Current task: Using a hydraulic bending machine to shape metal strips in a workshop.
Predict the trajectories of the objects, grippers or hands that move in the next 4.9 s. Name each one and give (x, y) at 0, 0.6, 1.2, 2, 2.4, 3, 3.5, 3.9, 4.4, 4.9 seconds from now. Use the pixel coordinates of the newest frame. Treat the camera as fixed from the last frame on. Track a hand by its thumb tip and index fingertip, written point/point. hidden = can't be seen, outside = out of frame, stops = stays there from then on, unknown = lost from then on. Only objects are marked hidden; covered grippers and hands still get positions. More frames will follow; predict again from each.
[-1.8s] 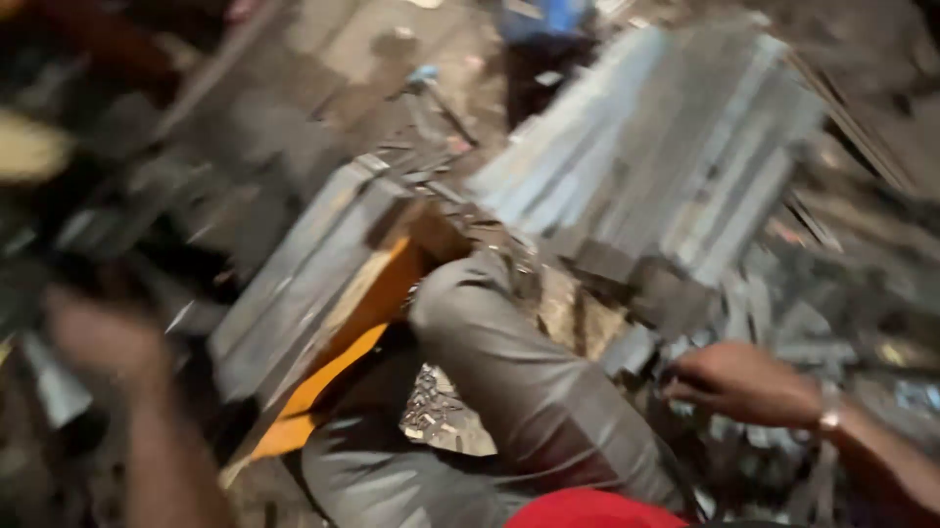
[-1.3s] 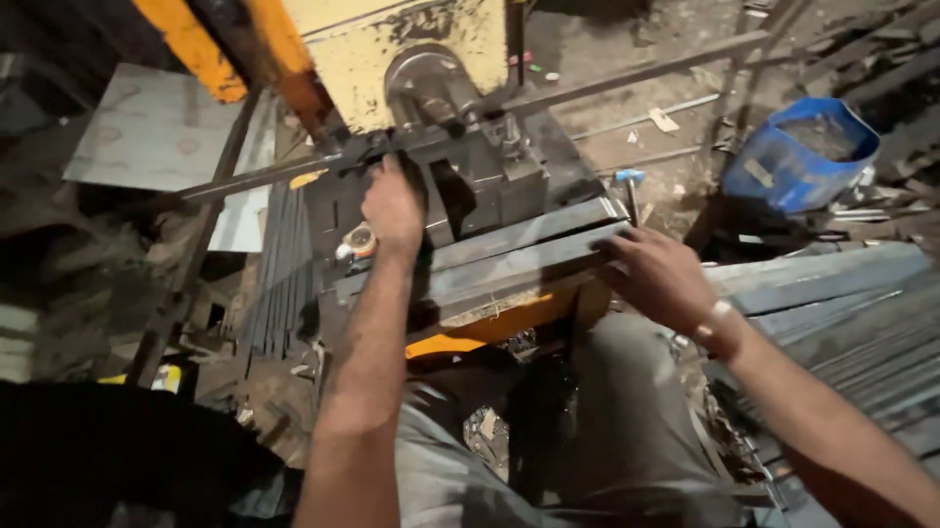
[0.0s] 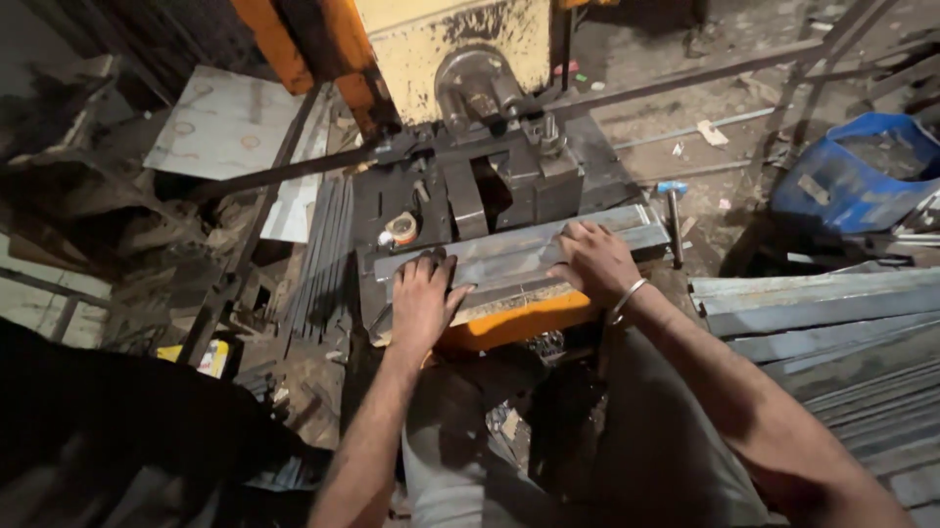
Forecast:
flat grey metal strip: (521, 263) (583, 249) (786, 153) (667, 122) (602, 110) (579, 111) (561, 123) (574, 114) (618, 83) (554, 133)
left hand: (471, 288)/(450, 256) (506, 287)/(483, 244) (466, 157)/(454, 158) (458, 172)/(446, 164) (451, 172)/(436, 161) (455, 164)/(436, 141) (458, 163)/(440, 156) (460, 165)/(442, 146) (481, 137)/(458, 129) (449, 179)/(436, 186)
right hand: (549, 277)/(561, 241) (598, 278)/(601, 229) (771, 177)/(795, 143) (675, 137)/(677, 111) (619, 123)/(617, 101) (601, 121)/(600, 109) (571, 133)/(567, 110) (582, 126)/(578, 104) (635, 123)/(646, 101) (706, 320)/(727, 280)

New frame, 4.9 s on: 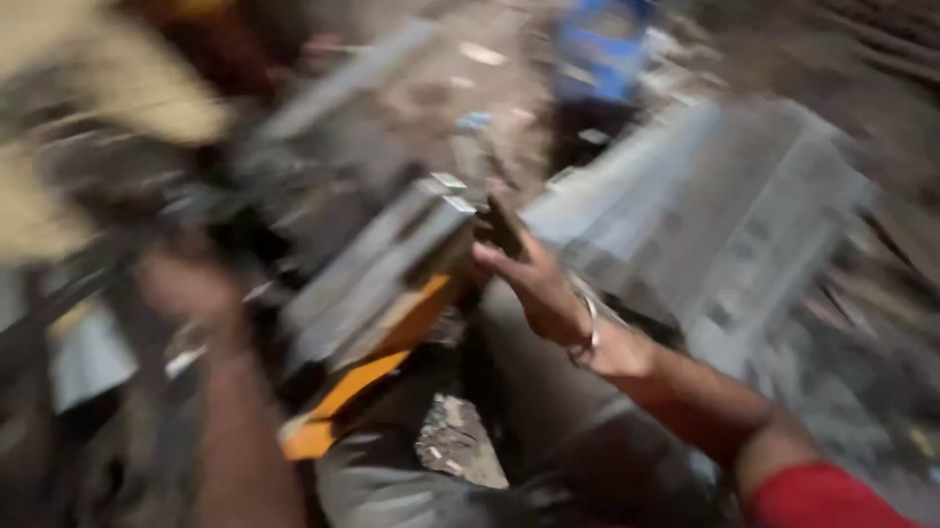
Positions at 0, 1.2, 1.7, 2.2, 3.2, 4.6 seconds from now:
flat grey metal strip: (291, 120) (286, 127) (281, 159) (251, 142) (287, 135) (277, 125)
left hand: (189, 225)/(183, 239) (190, 228)/(162, 233) (191, 248)/(163, 256) (171, 243)/(140, 243) (180, 233)/(157, 233) (167, 240)/(137, 237)
right hand: (480, 249)/(490, 200) outside unknown

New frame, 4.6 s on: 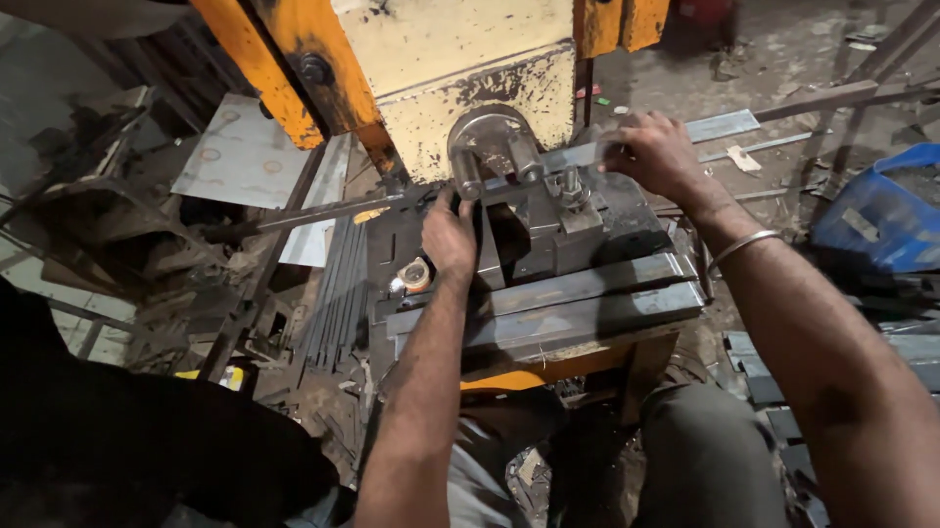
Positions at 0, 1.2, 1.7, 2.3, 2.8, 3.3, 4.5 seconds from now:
left hand: (470, 198)/(453, 187) (472, 200)/(448, 184) (467, 203)/(454, 189) (458, 209)/(452, 202) (470, 202)/(454, 196) (476, 209)/(452, 203) (504, 189)/(484, 170)
right hand: (600, 172)/(603, 147) (603, 170)/(603, 149) (608, 170)/(612, 151) (603, 167)/(604, 150) (603, 168)/(601, 145) (587, 175)/(593, 131) (680, 131)/(680, 126)

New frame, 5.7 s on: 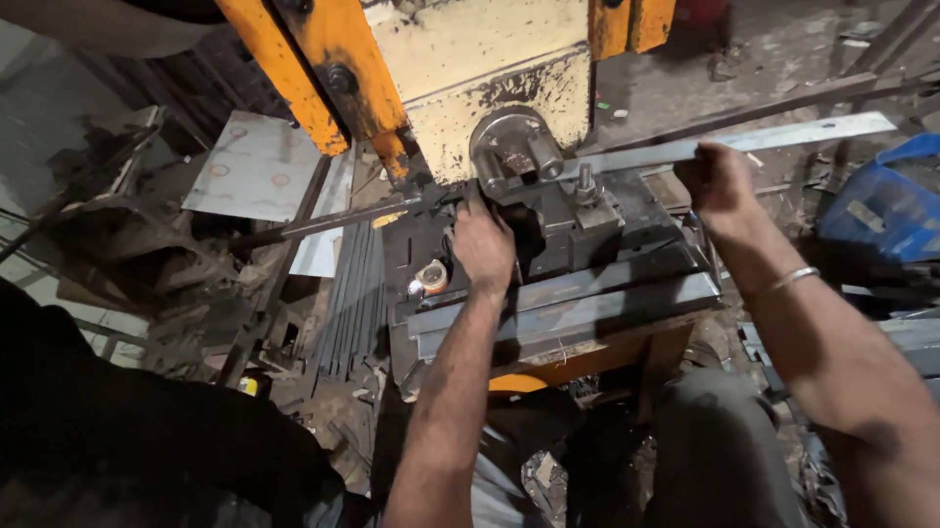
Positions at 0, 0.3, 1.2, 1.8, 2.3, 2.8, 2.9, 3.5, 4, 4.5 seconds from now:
flat grey metal strip: (708, 148) (675, 135) (623, 145) (619, 150) (613, 153) (607, 156) (607, 158) (608, 159) (605, 151) (612, 154)
left hand: (495, 216)/(469, 184) (491, 203)/(473, 193) (489, 204)/(467, 193) (502, 198)/(478, 183) (488, 203)/(471, 188) stops
right hand: (701, 141)/(710, 153) (659, 132)/(662, 142) (628, 136)/(633, 152) (636, 157)/(652, 127) (634, 162)/(634, 150) (633, 174)/(635, 148) (631, 176)/(635, 147) (628, 172)/(631, 153) (623, 165)/(627, 148) (634, 168)/(636, 151)

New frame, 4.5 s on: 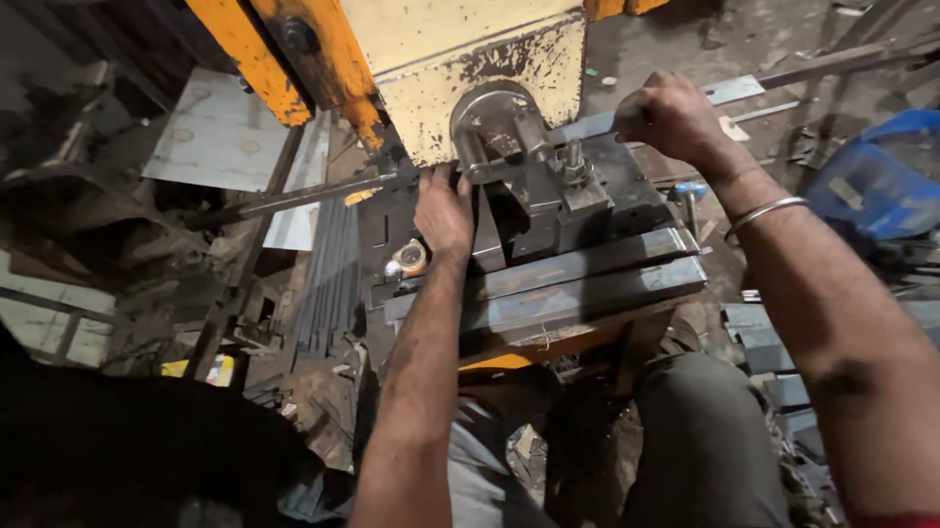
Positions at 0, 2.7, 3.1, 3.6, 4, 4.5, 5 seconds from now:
flat grey metal strip: (595, 126) outside outside hidden hidden hidden hidden
right hand: (617, 140)/(619, 122) outside outside (731, 367)/(761, 324) (559, 328)/(561, 287) (533, 301)/(538, 251) (531, 292)/(553, 258)

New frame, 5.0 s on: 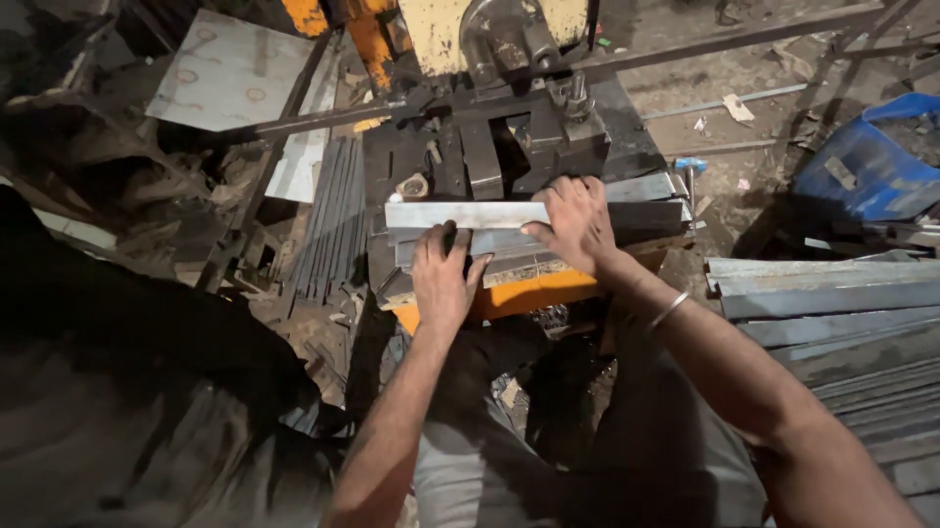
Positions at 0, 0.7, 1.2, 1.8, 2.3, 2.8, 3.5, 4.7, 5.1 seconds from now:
flat grey metal strip: (532, 216) (605, 222) (773, 147) (733, 90) (678, 81) (621, 75) (589, 85) (586, 94) (585, 95)
left hand: (487, 260)/(463, 229) (496, 232)/(489, 191) (477, 129)/(457, 114) (463, 115)/(449, 118) (458, 122)/(444, 122) (459, 124)/(446, 120) (468, 126)/(437, 109) (459, 124)/(437, 113) (457, 125)/(439, 117)
right hand: (518, 230)/(540, 200) (594, 243)/(603, 209) (720, 166)/(748, 126) (701, 102)/(713, 71) (641, 94)/(645, 69) (595, 87)/(593, 70) (584, 100)/(586, 80) (582, 102)/(584, 77) (579, 106)/(586, 79)

